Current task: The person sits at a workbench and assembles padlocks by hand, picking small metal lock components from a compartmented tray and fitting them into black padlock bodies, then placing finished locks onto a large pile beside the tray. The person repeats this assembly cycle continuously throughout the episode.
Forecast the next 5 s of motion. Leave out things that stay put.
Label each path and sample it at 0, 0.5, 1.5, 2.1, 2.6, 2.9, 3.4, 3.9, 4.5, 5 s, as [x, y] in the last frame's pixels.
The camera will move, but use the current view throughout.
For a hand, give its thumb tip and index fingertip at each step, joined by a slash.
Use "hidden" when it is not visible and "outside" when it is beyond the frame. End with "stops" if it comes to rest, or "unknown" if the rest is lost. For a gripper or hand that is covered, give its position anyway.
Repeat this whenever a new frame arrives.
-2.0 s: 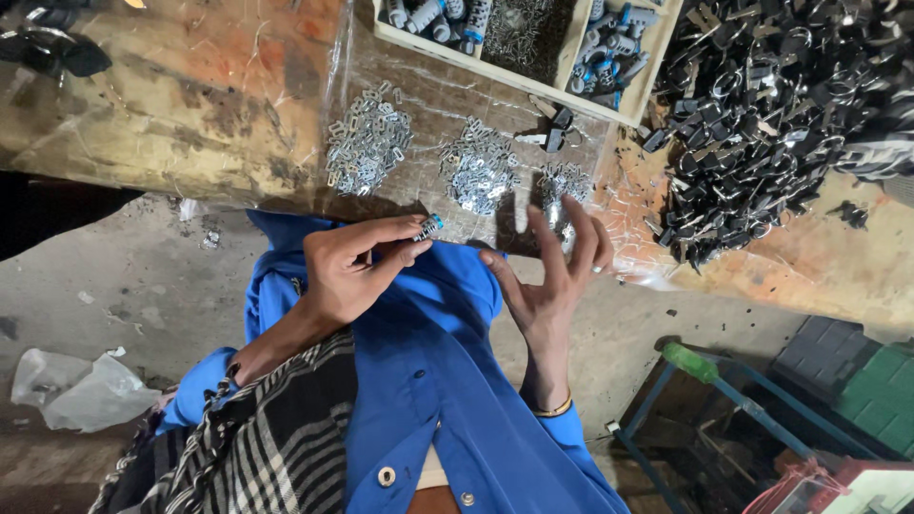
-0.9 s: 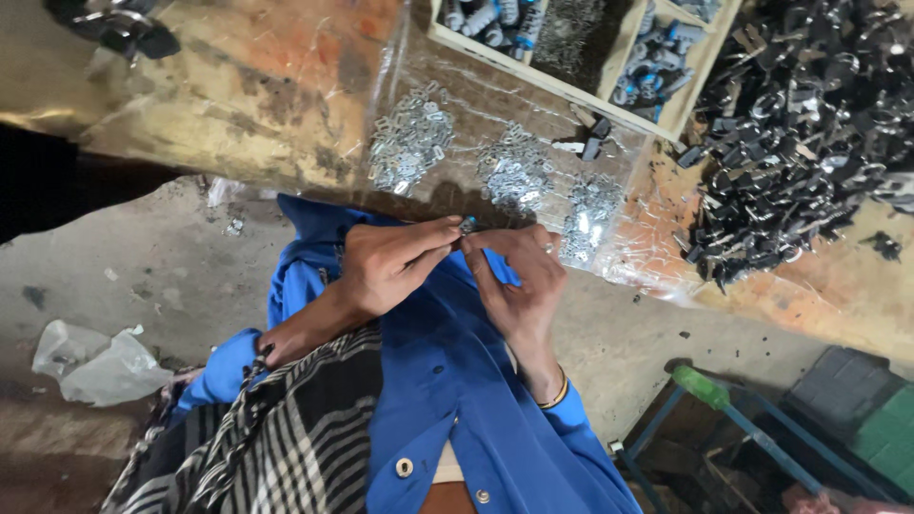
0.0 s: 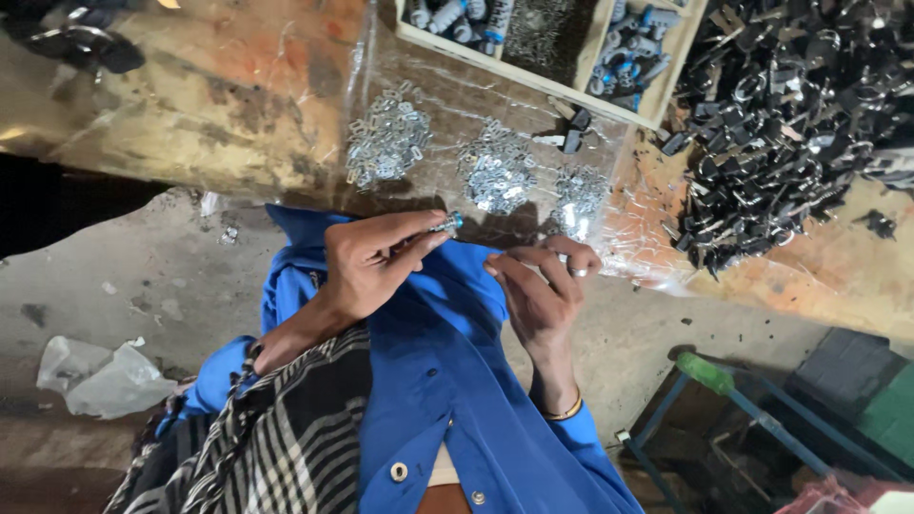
silver lock cylinder with blue end: [448, 224] [453, 220] [453, 232] [458, 244] hidden hidden hidden hidden hidden hidden
black-headed keys on a ring: [574, 131] [574, 131] [646, 195] [503, 251] [748, 170] hidden hidden hidden hidden hidden
black-headed keys on a ring: hidden hidden hidden hidden hidden hidden [702, 187] [693, 179] [575, 127] [571, 115]
left hand: [437, 241]/[438, 216] [429, 241]/[438, 221] [447, 237]/[449, 218] [447, 253]/[449, 234] [475, 270]/[478, 239] [530, 162]/[542, 132] [591, 34]/[603, 29] [615, 50]/[590, 27] [567, 19]/outside outside
right hand: [484, 267]/[494, 260] [453, 237]/[472, 215] [642, 209]/[663, 200] [468, 255]/[477, 235] [735, 137]/[742, 106] [688, 165]/[705, 167] [697, 192]/[715, 172] [692, 150]/[715, 137] [583, 138]/[597, 118] [562, 33]/[575, 8]

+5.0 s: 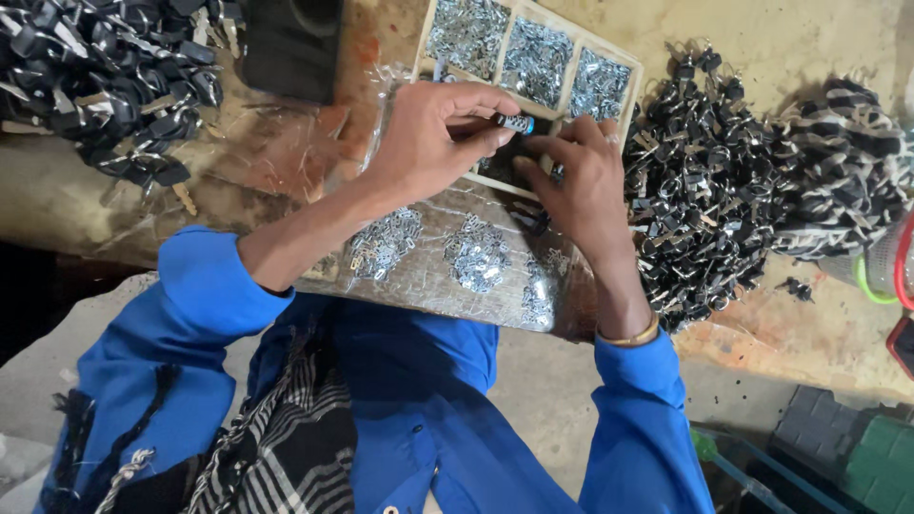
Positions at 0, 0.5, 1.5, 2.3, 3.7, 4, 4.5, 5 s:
right hand: [523, 162]/[531, 146] [538, 124]/[547, 115] [539, 126]/[544, 112] [537, 137]/[533, 123] [526, 131]/[535, 124] [524, 132]/[531, 123] [544, 127]/[546, 118] [533, 133]/[528, 125]

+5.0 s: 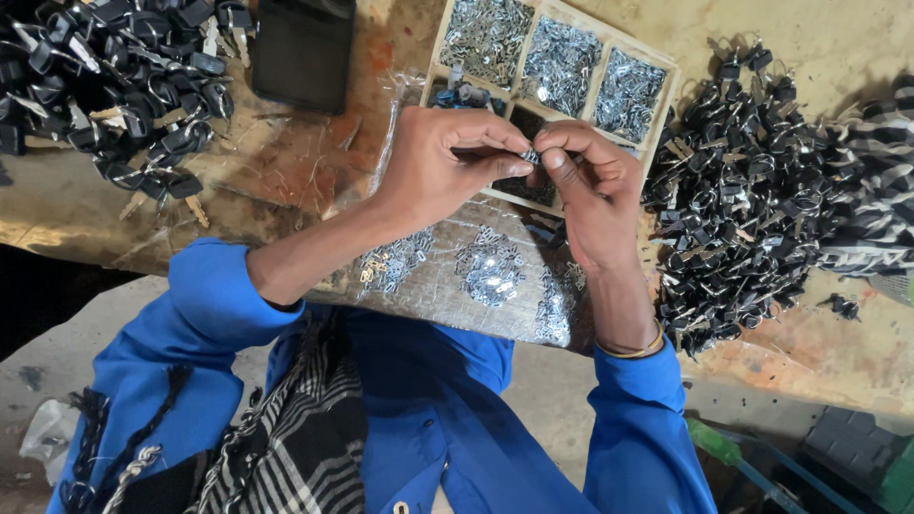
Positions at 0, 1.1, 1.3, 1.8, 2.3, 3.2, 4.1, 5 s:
right hand: [549, 154]/[543, 146] [552, 155]/[545, 144] [550, 154]/[544, 144] [543, 158]/[537, 145] [555, 155]/[548, 137] [532, 165]/[541, 154] [549, 148]/[549, 138] [543, 264]/[538, 250]

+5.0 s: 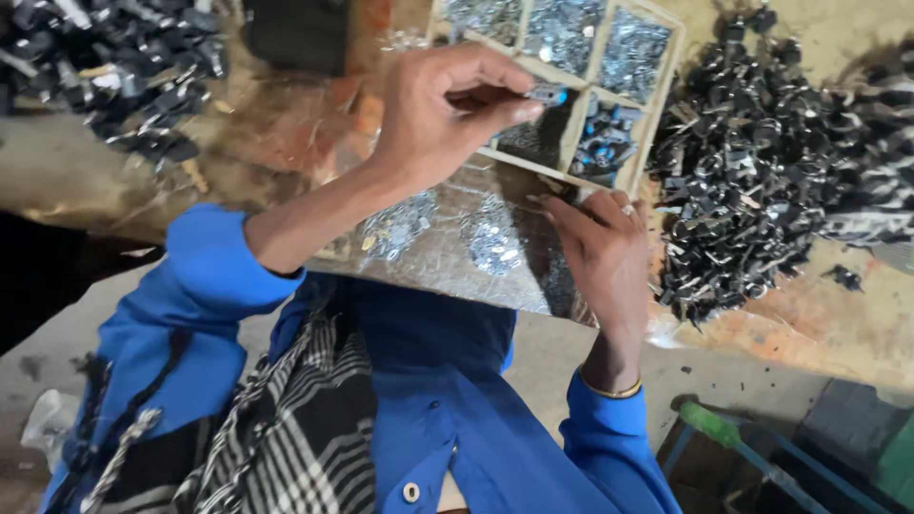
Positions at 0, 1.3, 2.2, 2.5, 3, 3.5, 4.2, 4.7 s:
silver lock cylinder with blue end: [546, 96] [443, 288] [446, 295] [446, 293] [445, 289] [449, 290] [437, 286] [442, 288]
left hand: [532, 108]/[528, 89] [431, 302]/[433, 280] [432, 308]/[433, 290] [432, 307]/[432, 288] [436, 303]/[435, 284] [438, 306]/[436, 290] [428, 302]/[427, 283] [431, 303]/[430, 284]
right hand: [550, 222]/[545, 207] [467, 296]/[476, 287] [522, 286]/[544, 263] [502, 313]/[538, 281] [482, 310]/[494, 303] [456, 304]/[473, 294] [460, 310]/[461, 307] [452, 302]/[465, 288]

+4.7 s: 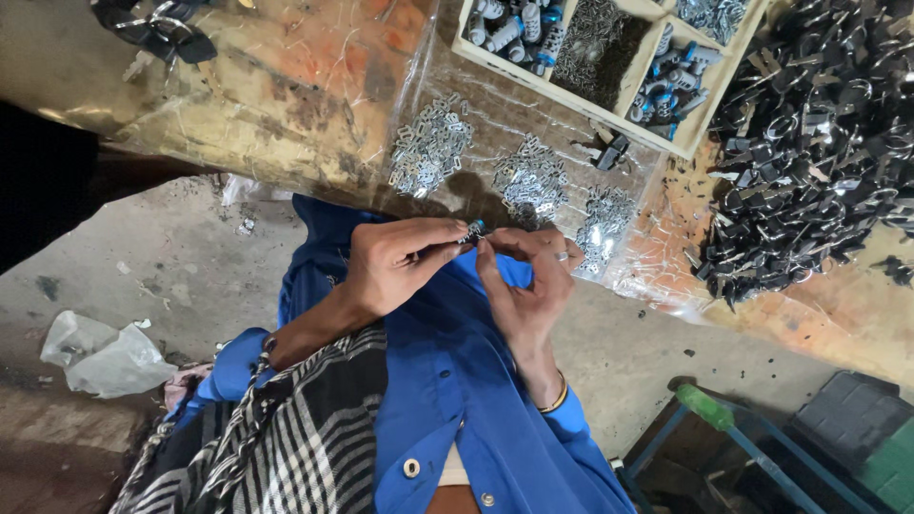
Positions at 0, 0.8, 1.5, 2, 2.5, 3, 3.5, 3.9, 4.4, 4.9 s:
silver lock cylinder with blue end: [471, 231] [473, 236] [475, 232] [476, 231] [446, 220] [433, 210] [447, 215] [439, 216] [409, 207] [445, 217]
left hand: [458, 247]/[460, 225] [462, 254]/[460, 231] [467, 248]/[462, 227] [456, 247]/[464, 232] [437, 234]/[434, 212] [422, 226]/[420, 205] [435, 231]/[434, 211] [425, 231]/[430, 215] [402, 222]/[397, 200] [431, 238]/[429, 222]
right hand: [480, 247]/[498, 233] [531, 260]/[574, 229] [490, 252]/[503, 243] [484, 253]/[500, 245] [468, 231]/[472, 199] [466, 248]/[467, 234] [459, 234]/[466, 216] [445, 238]/[455, 216] [451, 233]/[454, 227] [450, 239]/[475, 220]

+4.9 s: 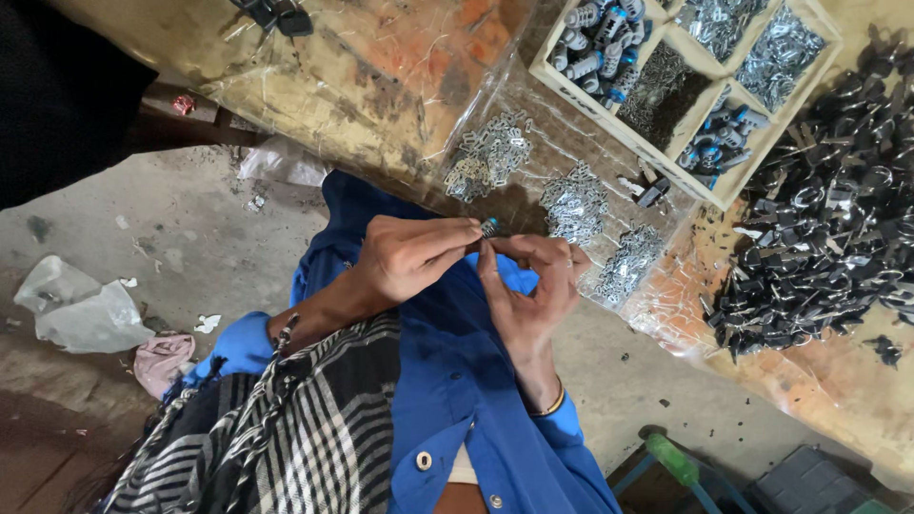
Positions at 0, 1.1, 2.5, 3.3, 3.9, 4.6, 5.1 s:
silver lock cylinder with blue end: [486, 227] [520, 252] [490, 278] hidden hidden hidden hidden
black-headed keys on a ring: [651, 190] [575, 259] [534, 295] hidden hidden hidden hidden
silver lock cylinder with blue end: hidden hidden hidden hidden hidden [737, 105] [693, 67]
black-headed keys on a ring: hidden hidden hidden hidden [699, 243] [695, 195] [658, 184]
left hand: [467, 244]/[470, 229] [510, 252]/[521, 238] [480, 285]/[476, 260] [532, 304]/[543, 277] [712, 156]/[707, 147] [733, 119]/[737, 95] [686, 81]/[710, 46]
right hand: [485, 248]/[515, 235] [571, 265]/[579, 250] [523, 298]/[524, 288] [804, 110]/[808, 100] [707, 241]/[726, 255] [693, 173]/[707, 155] [678, 103]/[693, 85]

